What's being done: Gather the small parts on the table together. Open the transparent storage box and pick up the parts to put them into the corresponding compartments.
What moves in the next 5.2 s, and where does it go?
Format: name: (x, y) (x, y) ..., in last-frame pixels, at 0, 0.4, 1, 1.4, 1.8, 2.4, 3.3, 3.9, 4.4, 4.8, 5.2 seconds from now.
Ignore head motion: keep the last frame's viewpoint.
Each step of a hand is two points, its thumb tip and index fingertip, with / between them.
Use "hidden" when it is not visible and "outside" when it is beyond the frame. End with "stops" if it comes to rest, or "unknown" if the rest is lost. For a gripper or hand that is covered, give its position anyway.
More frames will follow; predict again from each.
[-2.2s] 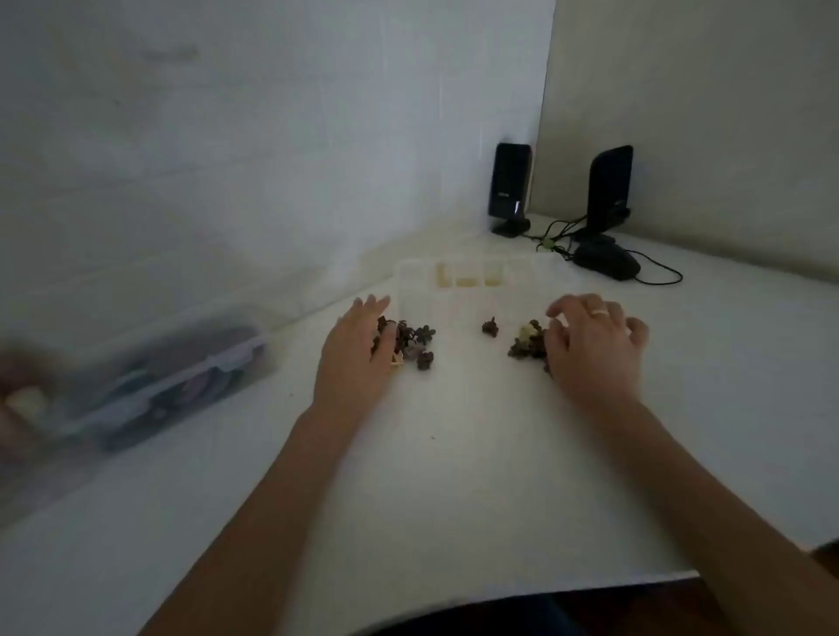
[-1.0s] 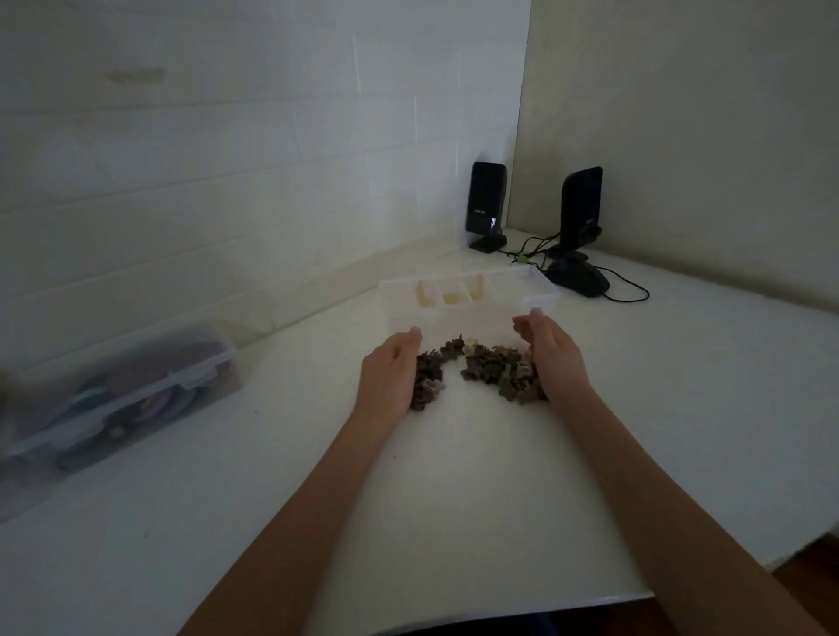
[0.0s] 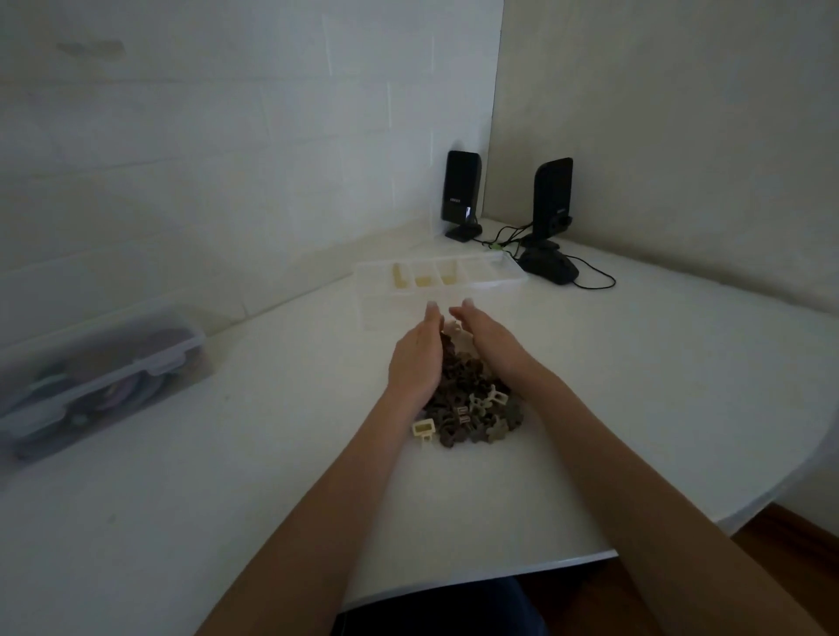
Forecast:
transparent compartment box with yellow handle: (435, 282) (435, 282) (435, 282) (435, 282) (435, 282) (435, 282) (270, 327) (287, 334) (292, 333) (295, 334) (294, 326)
pile of small brown and cream hair clips: (469, 397) (467, 420) (419, 457) (406, 468) (365, 463) (315, 473) stops
dark brown square hair clip: hidden hidden hidden hidden hidden hidden hidden hidden (353, 409) (330, 409) (187, 410)
left hand: (430, 299)/(453, 318) (397, 331)/(423, 337) (370, 353)/(382, 347) (367, 321)/(392, 329) (382, 336)/(423, 346) (284, 332)/(326, 323) (139, 297)/(166, 297) (179, 316)/(206, 314) (174, 318)/(198, 313) (184, 327)/(201, 319) (183, 324)/(207, 318)
right hand: (462, 298)/(444, 310) (499, 318)/(462, 332) (452, 312)/(435, 321) (478, 331)/(443, 337) (415, 375)/(438, 355) (403, 311)/(409, 284) (283, 384)/(271, 386) (318, 393)/(263, 368) (361, 452)/(346, 426) (335, 417)/(321, 401) (208, 420)/(203, 408)

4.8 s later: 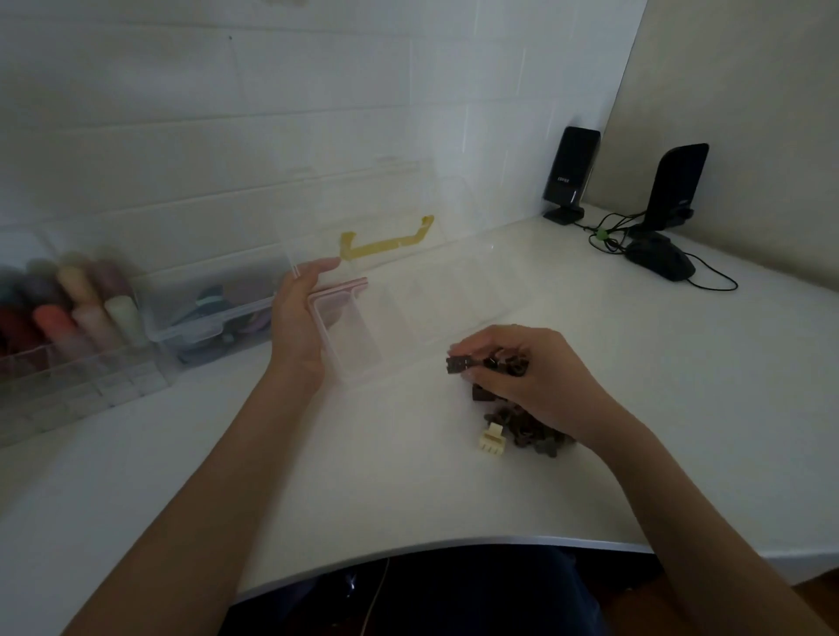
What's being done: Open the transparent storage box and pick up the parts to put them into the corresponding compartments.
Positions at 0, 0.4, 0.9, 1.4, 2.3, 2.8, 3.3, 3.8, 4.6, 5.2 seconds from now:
dark brown square hair clip: (458, 363) (337, 341) (355, 371) (355, 371) (355, 371) (355, 371) (355, 371) (355, 371) hidden hidden
brown square hair clip: hidden hidden hidden (473, 372) (367, 336) (346, 350) stops
dark brown square hair clip: (482, 392) (482, 392) (482, 392) (482, 392) (482, 392) (482, 392) (477, 394) (416, 366) (346, 368) (346, 368)
left hand: (321, 269)/(337, 263) (326, 265)/(345, 263) (327, 267)/(344, 266) (327, 268)/(341, 264) (325, 268)/(345, 267) (332, 268)/(349, 268) stops
right hand: (461, 371)/(450, 354) (349, 354)/(348, 342) (466, 357)/(444, 344) (468, 370)/(462, 356) (372, 343)/(382, 331) (458, 389)/(452, 371) (468, 392)/(472, 384) (412, 383)/(430, 366) (457, 454)/(455, 413) (457, 408)/(459, 397)

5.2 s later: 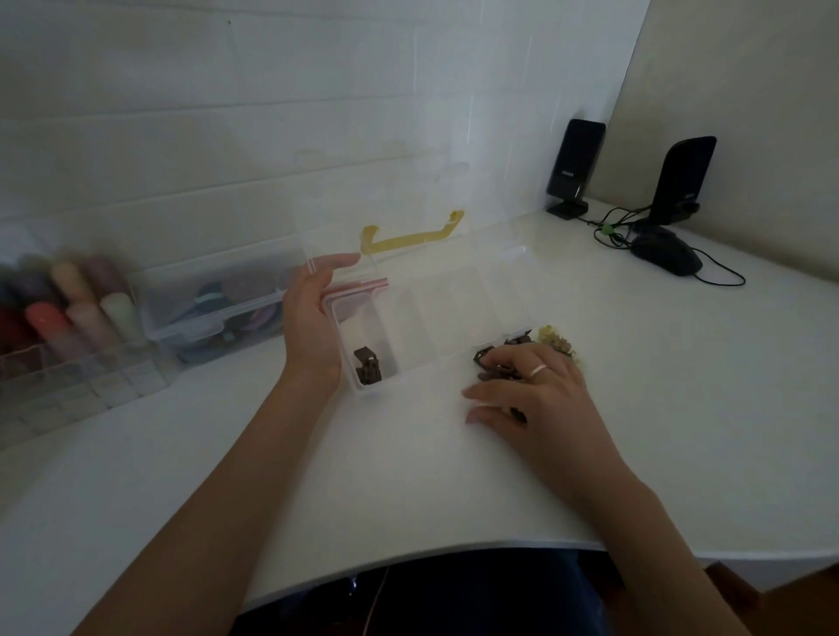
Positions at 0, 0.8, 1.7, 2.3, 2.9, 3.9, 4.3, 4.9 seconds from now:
transparent compartment box with yellow handle: (426, 288) (415, 284) (409, 284) (424, 288) (419, 288) (422, 291) stops
dark brown square hair clip: hidden hidden (455, 345) (394, 357) (392, 353) (338, 334) stops
left hand: (334, 268)/(357, 263) (321, 265)/(343, 260) (315, 266)/(337, 260) (329, 265)/(353, 264) (331, 266)/(353, 262) (327, 267)/(350, 262) (327, 265)/(349, 262) (337, 265)/(354, 263)
right hand: (467, 407)/(468, 396) (489, 305)/(491, 322) (457, 329)/(451, 327) (413, 339)/(409, 333) (398, 347)/(388, 349) (431, 318)/(422, 311) (487, 371)/(483, 344) (457, 377)/(457, 361)

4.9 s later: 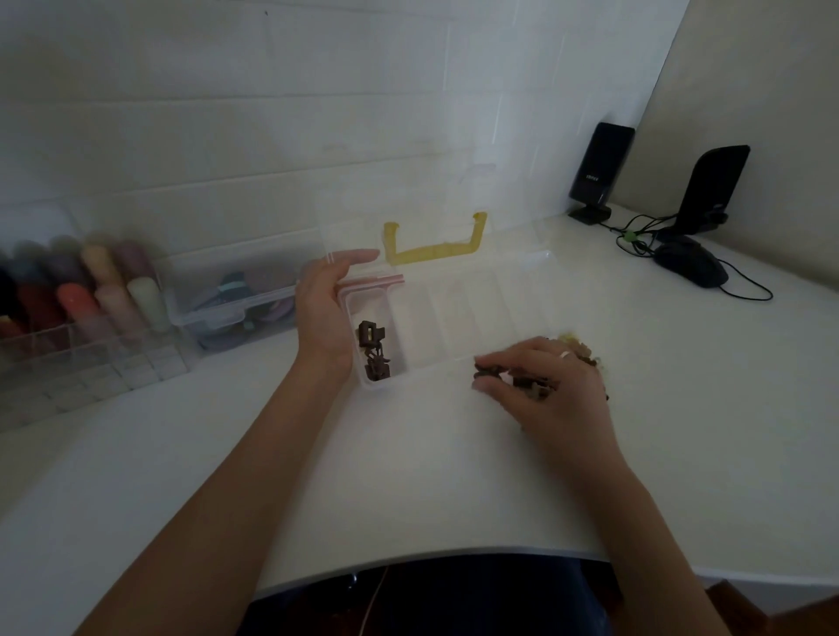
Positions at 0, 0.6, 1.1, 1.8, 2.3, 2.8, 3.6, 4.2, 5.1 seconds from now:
brown flower hair clip: (486, 375) (407, 358) stops
small brown hair clip: hidden (489, 383) (493, 385) (452, 347) (441, 352) stops
brown square hair clip: hidden hidden hidden hidden hidden (515, 364) (443, 357) (377, 351) (377, 351)
brown flower hair clip: hidden hidden hidden hidden hidden hidden hidden (528, 383) (449, 325)
left hand: (361, 260)/(377, 259) (355, 262)/(382, 258) (351, 259)/(375, 256) (349, 259)/(373, 258) (339, 259)/(365, 256) (330, 257)/(353, 252) (335, 257)/(358, 246) (339, 260)/(365, 257) (342, 262)/(367, 257)
right hand: (475, 379)/(477, 363) (481, 342)/(482, 338) (492, 385)/(479, 369) (462, 335)/(451, 301) (492, 425)/(495, 390) (507, 368)/(509, 357) (382, 337)/(374, 311) (523, 388)/(516, 376) (441, 331)/(450, 316)

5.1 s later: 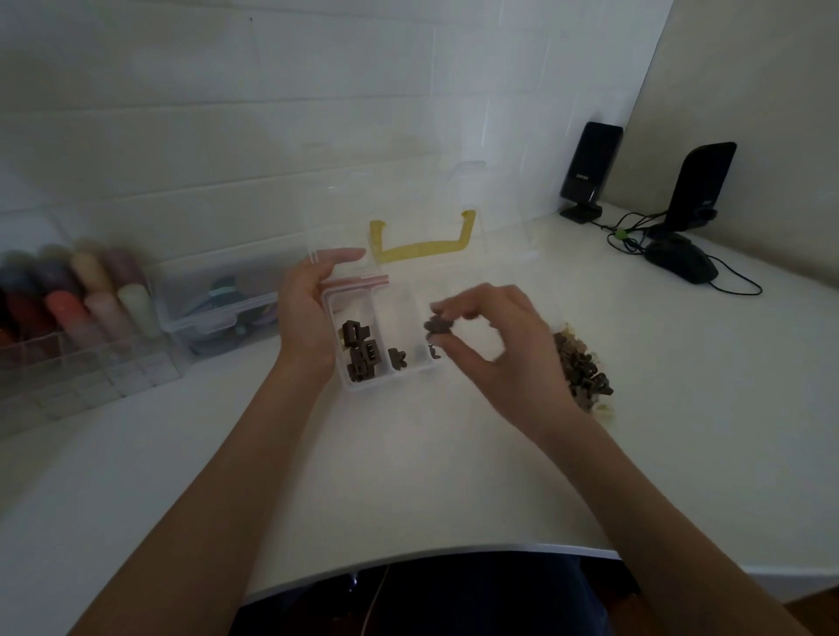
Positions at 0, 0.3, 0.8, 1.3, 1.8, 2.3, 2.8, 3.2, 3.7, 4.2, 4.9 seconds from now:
brown flower hair clip: (438, 325) (390, 347) stops
small dark brown hair clip: hidden hidden hidden (517, 369) (504, 360) (479, 321) (462, 343) stops
beige flower hair clip: hidden hidden hidden hidden (486, 392) (486, 392) (484, 387) (469, 367) (394, 318) (383, 334) (383, 334)
right hand: (431, 331)/(439, 316) (452, 350)/(446, 341) (503, 387)/(503, 362) (519, 387)/(506, 367) (505, 372)/(503, 344) (479, 320)/(484, 315) (479, 398)/(476, 384) (469, 374)/(463, 353) (402, 322)/(396, 302) (524, 352)/(525, 347) (518, 365)/(512, 361)

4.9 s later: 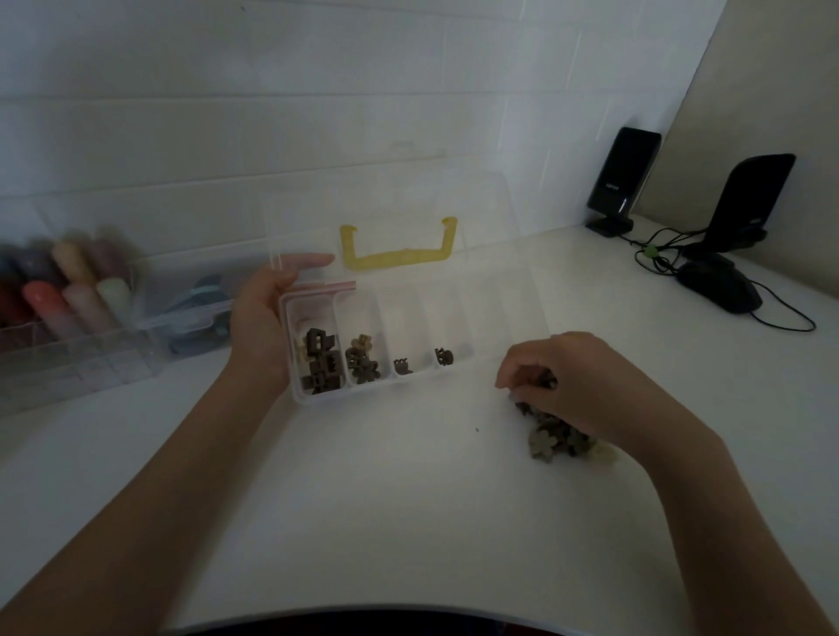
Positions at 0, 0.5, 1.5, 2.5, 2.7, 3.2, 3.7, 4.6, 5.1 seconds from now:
transparent compartment box with yellow handle: (408, 299) (408, 298) (414, 299) (403, 308) (408, 307) (418, 309) (418, 309) (425, 315) (425, 312)
dark brown square hair clip: hidden (532, 381) (318, 345) (324, 350) stops
taupe flower hair clip: (543, 445) (543, 445) hidden (515, 391) (449, 347) (365, 346) stops
brown flower hair clip: hidden hidden hidden hidden hidden hidden (534, 414) (525, 425) (428, 337)
left hand: (305, 273)/(334, 267) (296, 276)/(331, 265) (301, 275)/(337, 266) (291, 278)/(325, 268) (300, 281)/(331, 269) (309, 285)/(340, 273) (306, 287)/(339, 273) (311, 289)/(345, 276) (317, 294)/(350, 281)
right hand: (508, 393)/(500, 389) (527, 385)/(493, 378) (327, 348)/(326, 341) (495, 406)/(506, 381) (437, 358)/(446, 330) (427, 328)/(399, 318) (560, 385)/(538, 399) (519, 439)/(524, 418) (433, 349)/(433, 340)

